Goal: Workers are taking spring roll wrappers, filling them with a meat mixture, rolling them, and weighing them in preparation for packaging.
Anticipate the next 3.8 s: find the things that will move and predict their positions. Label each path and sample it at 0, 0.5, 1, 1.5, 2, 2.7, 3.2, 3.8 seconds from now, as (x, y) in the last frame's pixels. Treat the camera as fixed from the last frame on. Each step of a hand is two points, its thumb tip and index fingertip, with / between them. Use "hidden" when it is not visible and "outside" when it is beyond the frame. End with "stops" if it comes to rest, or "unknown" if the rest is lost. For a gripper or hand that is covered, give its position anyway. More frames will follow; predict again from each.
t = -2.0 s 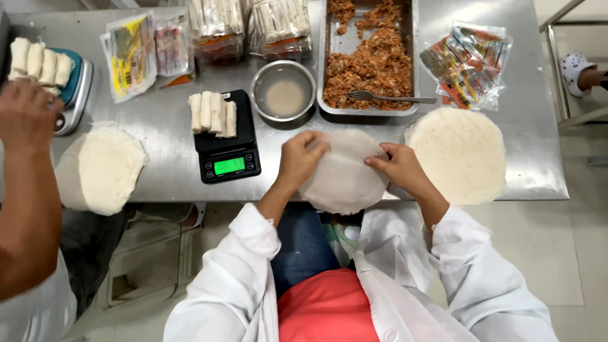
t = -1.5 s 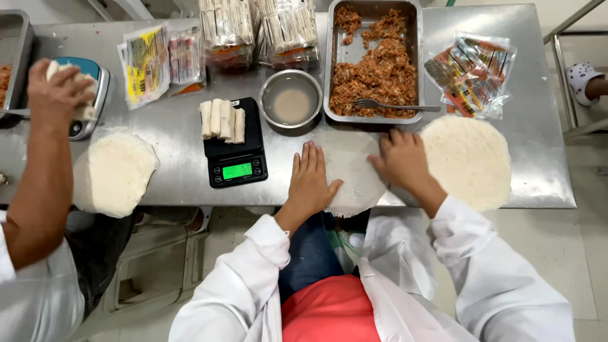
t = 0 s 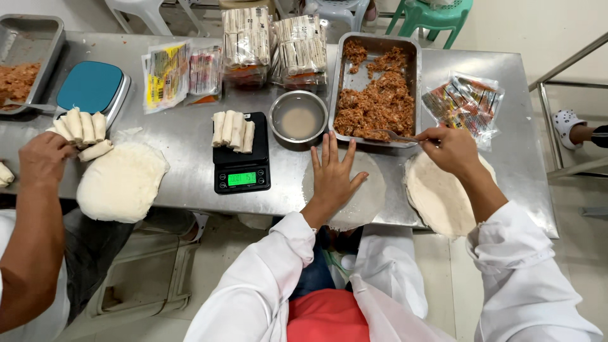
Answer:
thin wrapper made into a spring roll: (346, 188) (342, 188) (341, 175) stops
metal fork: (409, 139) (367, 195) (405, 138) stops
small portion of meat filling: (379, 135) (334, 202) hidden hidden hidden hidden hidden hidden
left hand: (367, 173)/(353, 141) (329, 220)/(326, 213) (338, 184)/(335, 184) (329, 190)/(320, 188) (333, 194)/(339, 187) (335, 205)/(334, 192) (333, 198)/(328, 195) (333, 194)/(329, 189)
right hand: (420, 145)/(418, 139) (391, 205)/(381, 197) (351, 180)/(350, 176) (340, 196)/(336, 187) (342, 199)/(336, 194) (347, 203)/(337, 182) (355, 181)/(358, 158) (343, 194)/(332, 182)

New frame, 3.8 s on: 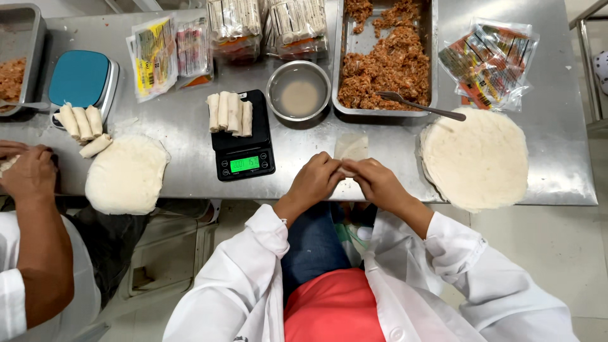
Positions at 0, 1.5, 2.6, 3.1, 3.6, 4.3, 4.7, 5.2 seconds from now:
thin wrapper made into a spring roll: (350, 160) (329, 175) (337, 163) (334, 170) (214, 95) (217, 105) stops
left hand: (343, 175)/(338, 170) (318, 174)/(321, 168) (349, 190)/(340, 148) (332, 171)/(330, 160) (227, 106)/(212, 107) (375, 173)/(373, 171) (369, 169)/(372, 167) (393, 192)/(387, 155)
right hand: (353, 175)/(340, 164) (314, 140)/(306, 106) (363, 156)/(347, 135) (339, 176)/(339, 155) (348, 164)/(356, 135) (404, 154)/(417, 132) (444, 162)/(465, 138) (425, 184)/(447, 145)

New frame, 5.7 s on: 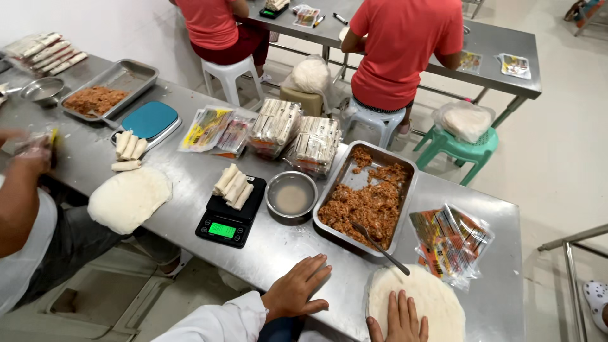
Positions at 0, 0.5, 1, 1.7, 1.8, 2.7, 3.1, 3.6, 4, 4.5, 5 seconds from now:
bunch of round wrappers: hidden hidden (414, 317) (400, 314) (405, 314) (356, 330) (312, 331) (314, 298) (312, 291) (320, 299) (319, 304)
left hand: (329, 306)/(331, 268) (328, 305)/(330, 271) (322, 300)/(325, 272) (343, 304)/(346, 281) (370, 314)/(379, 295) (313, 295)/(338, 293) (306, 299)/(314, 302) (297, 263)/(308, 272) (279, 292)/(284, 283) (298, 310)/(298, 309) (279, 301)/(277, 303)
right hand: (371, 315)/(393, 292) (365, 323)/(391, 301) (379, 304)/(388, 297) (422, 323)/(418, 320) (423, 325)/(419, 321) outside/(325, 327) (318, 330)/(331, 321) (339, 294)/(354, 277) (289, 304)/(307, 275) (298, 300)/(297, 303) (310, 296)/(307, 297)

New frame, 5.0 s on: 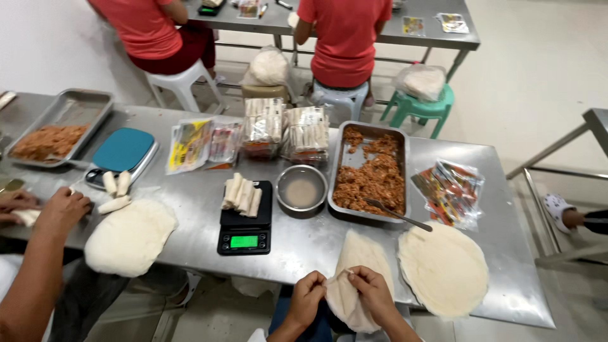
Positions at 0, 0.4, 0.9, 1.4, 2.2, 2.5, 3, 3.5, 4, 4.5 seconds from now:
bunch of round wrappers: (364, 279) (346, 294) (341, 272) (360, 264) (348, 256) (348, 253) (348, 251) (351, 253) (357, 255) (355, 275)
round pale wrapper sheet: hidden hidden (379, 266) (448, 278) (454, 273) stops
left hand: (324, 290)/(323, 292) (323, 278)/(324, 270) (321, 260)/(322, 260) (329, 241)/(328, 255) (311, 271)/(315, 265) (315, 271)/(319, 264) (325, 263)/(316, 253) (321, 260)/(318, 254) (322, 262)/(324, 256) (330, 266)/(326, 252)
right hand: (348, 276)/(346, 278) (361, 274)/(357, 271) (395, 257)/(395, 257) (488, 268)/(478, 270) (322, 282)/(325, 275) (321, 279)/(326, 271) (329, 269)/(325, 272) (335, 259)/(333, 262) (349, 259)/(347, 259) (357, 268)/(353, 264)

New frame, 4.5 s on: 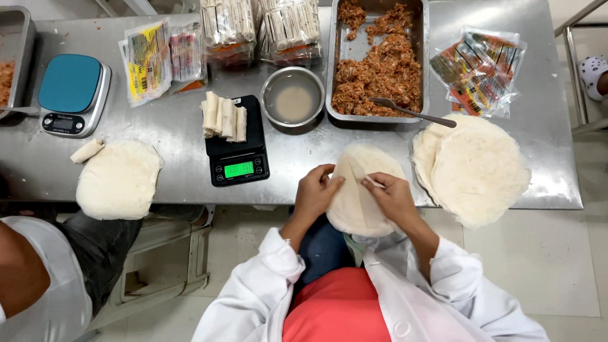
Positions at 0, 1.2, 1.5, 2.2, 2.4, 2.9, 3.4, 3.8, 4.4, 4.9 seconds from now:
bunch of round wrappers: (366, 190) (352, 178) (357, 176) (363, 187) (367, 189) (369, 190) (357, 196) (368, 184) (350, 179) (349, 190)
round pale wrapper sheet: (373, 187) (481, 178) (481, 178) (481, 178) (481, 178) (481, 178) (481, 178) (481, 178) hidden hidden
round pale wrapper sheet: hidden hidden hidden hidden hidden hidden (370, 175) (380, 181) (476, 170) (480, 175)
left hand: (338, 183)/(332, 168) (309, 174)/(312, 172) (326, 200)/(323, 183) (333, 192)/(333, 174) (342, 195)/(342, 177) (343, 191)/(342, 178) (330, 187)/(336, 172) (340, 179)/(336, 194) (328, 193)/(325, 175) (322, 202)/(329, 181)
right hand: (368, 181)/(364, 178) (389, 186)/(390, 179) (335, 198)/(336, 191) (350, 187)/(346, 186) (349, 190)/(347, 189) (352, 191)/(349, 190) (393, 175)/(386, 167) (410, 162)/(406, 169) (470, 167)/(485, 152) (369, 164)/(361, 170)

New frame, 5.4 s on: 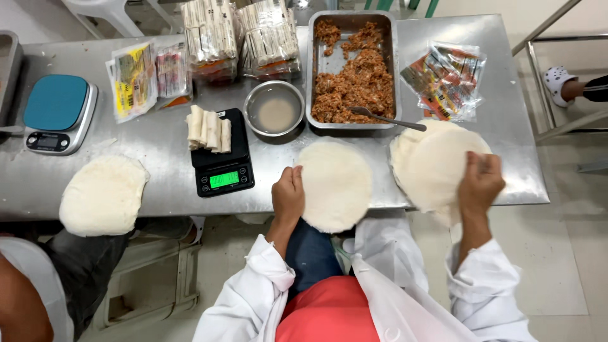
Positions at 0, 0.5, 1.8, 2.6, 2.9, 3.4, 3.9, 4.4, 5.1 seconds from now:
bunch of round wrappers: (333, 185) (349, 183) (353, 202) (342, 186) (338, 180) (333, 175) (337, 175) (343, 176) (348, 178)
round pale wrapper sheet: hidden hidden (356, 178) (395, 181) (450, 172) stops
left hand: (300, 167)/(301, 183) (313, 198)/(316, 192) (327, 190)/(326, 176) (307, 171)/(310, 178) (312, 163)/(305, 161) (301, 202)/(298, 192) (313, 200)/(311, 193) (318, 198)/(317, 188) (326, 200)/(326, 192)
right hand: (466, 151)/(471, 161) (349, 197)/(348, 191) (351, 195)/(349, 190) (422, 158)/(416, 171) (478, 155)/(493, 150) (312, 204)/(311, 198) (318, 200)/(317, 198) (328, 197)/(326, 197) (330, 200)/(330, 199)

